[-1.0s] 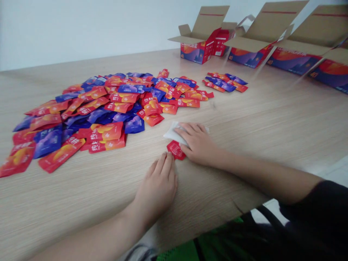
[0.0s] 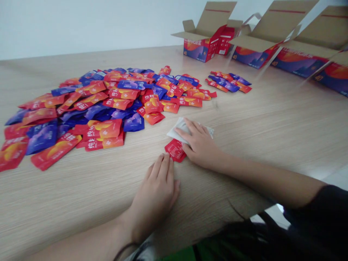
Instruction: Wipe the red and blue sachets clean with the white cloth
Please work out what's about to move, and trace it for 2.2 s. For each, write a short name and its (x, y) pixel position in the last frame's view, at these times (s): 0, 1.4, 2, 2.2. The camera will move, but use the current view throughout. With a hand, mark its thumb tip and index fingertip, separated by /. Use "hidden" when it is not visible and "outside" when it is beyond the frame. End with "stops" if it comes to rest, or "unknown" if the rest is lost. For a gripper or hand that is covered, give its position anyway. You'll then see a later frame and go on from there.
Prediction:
white cloth: (188, 131) (178, 142) (175, 148) (178, 145)
red sachet: (177, 149) (175, 155) (191, 135) (190, 133)
right hand: (180, 153)/(171, 138) (177, 156)/(170, 140) (176, 160)/(168, 143) (178, 156)/(172, 138)

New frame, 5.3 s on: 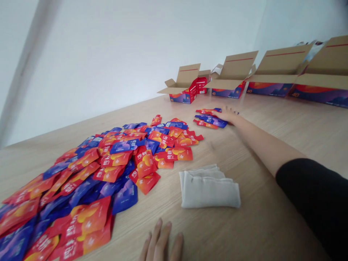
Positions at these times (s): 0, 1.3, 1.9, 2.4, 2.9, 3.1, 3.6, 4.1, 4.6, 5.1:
white cloth: (209, 189) (209, 189) (209, 189) (209, 189) (209, 189) (209, 189) (209, 189) (201, 183) (190, 179) (179, 223)
blue sachet: hidden hidden hidden (94, 146) (86, 133) (80, 124) (160, 225) (185, 240) (181, 221) (179, 258)
small bunch of red and blue sachets: (213, 118) (186, 136) (184, 138) (196, 134) stops
right hand: (210, 110)/(217, 105) (181, 130)/(181, 125) (181, 129)/(182, 126) unknown

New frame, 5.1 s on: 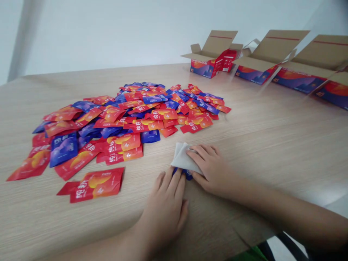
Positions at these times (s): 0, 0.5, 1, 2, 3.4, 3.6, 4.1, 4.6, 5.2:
white cloth: (188, 157) (186, 164) (198, 150) (198, 146) (201, 145) (188, 157) (197, 148) (185, 159) (230, 145)
blue sachet: (186, 173) (188, 172) (191, 171) (190, 167) (188, 166) (182, 174) (187, 167) stops
left hand: (190, 201)/(187, 176) (191, 211)/(190, 188) (191, 210)/(188, 187) (189, 208)/(186, 183) (188, 207)/(183, 182) (187, 207)/(181, 182) (187, 208)/(182, 181) (187, 207)/(182, 183) (182, 176)/(176, 167)
right hand: (192, 169)/(187, 153) (189, 177)/(182, 157) (195, 169)/(190, 149) (192, 166)/(188, 148) (196, 162)/(190, 145) (191, 171)/(182, 153) (193, 166)/(185, 150) (189, 174)/(180, 157) (200, 172)/(191, 154)

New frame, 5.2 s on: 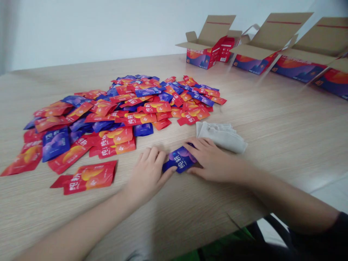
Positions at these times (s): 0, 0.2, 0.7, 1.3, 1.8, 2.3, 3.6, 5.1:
white cloth: (221, 136) (221, 136) (221, 136) (214, 132) (185, 151) (204, 128) (191, 138) (219, 125)
blue sachet: (181, 159) (182, 167) (187, 162) (188, 156) (179, 168) (186, 156) (182, 160) (185, 159)
left hand: (174, 168)/(169, 160) (178, 172)/(174, 162) (165, 162)/(168, 151) (181, 192)/(182, 170) (181, 196)/(183, 176) (180, 197)/(184, 178) stops
right hand: (191, 164)/(183, 147) (194, 167)/(183, 158) (187, 153)/(181, 146) (210, 133)/(203, 122) (182, 163)/(177, 146) (208, 131)/(196, 119) (187, 163)/(178, 146) (193, 163)/(182, 145)

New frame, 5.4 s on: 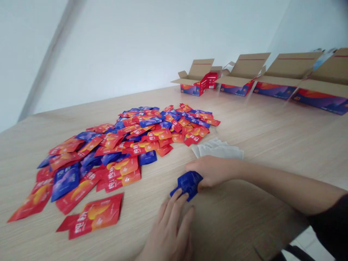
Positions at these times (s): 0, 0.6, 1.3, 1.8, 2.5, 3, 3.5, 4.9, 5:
white cloth: (219, 150) (219, 150) (219, 150) (216, 156) (208, 165) (192, 175) (198, 159) (204, 150) (204, 147)
red sachet: (95, 216) (95, 216) (156, 190) (186, 178) (195, 171) (198, 156) (192, 178) (193, 171) (196, 172)
left hand: (186, 228)/(194, 210) (195, 225)/(196, 219) unknown
right hand: (199, 187)/(192, 178) (178, 117)/(176, 112) (212, 154)/(203, 145) (219, 156)/(205, 146) (211, 163)/(200, 149) (193, 180)/(185, 165) (195, 174)/(189, 158) (201, 160)/(194, 151) (206, 149)/(200, 142)

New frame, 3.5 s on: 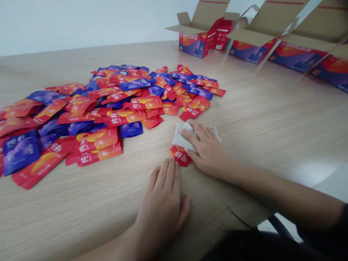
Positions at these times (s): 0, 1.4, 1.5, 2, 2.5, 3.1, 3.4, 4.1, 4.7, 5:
white cloth: (193, 136) (201, 126) (202, 121) (195, 139) (197, 133) (199, 136) (203, 134) (229, 134) (212, 128) (222, 123)
red sachet: (182, 154) (184, 148) (187, 149) (185, 158) (187, 155) (186, 157) (187, 155) (185, 158) (192, 161) (191, 159)
left hand: (187, 195)/(179, 166) (185, 194)/(177, 167) (186, 193)/(179, 167) (186, 194)/(182, 170) (185, 194)/(180, 169) (184, 194)/(178, 169) (181, 192)/(177, 169) (176, 165)/(173, 161) (183, 185)/(183, 169) (187, 191)/(183, 169)
right hand: (186, 151)/(180, 134) (194, 136)/(187, 126) (203, 125)/(196, 116) (185, 157)/(180, 140) (190, 152)/(183, 138) (190, 155)/(183, 139) (199, 147)/(191, 135) (195, 157)/(189, 154) (213, 137)/(204, 122) (220, 125)/(213, 112)

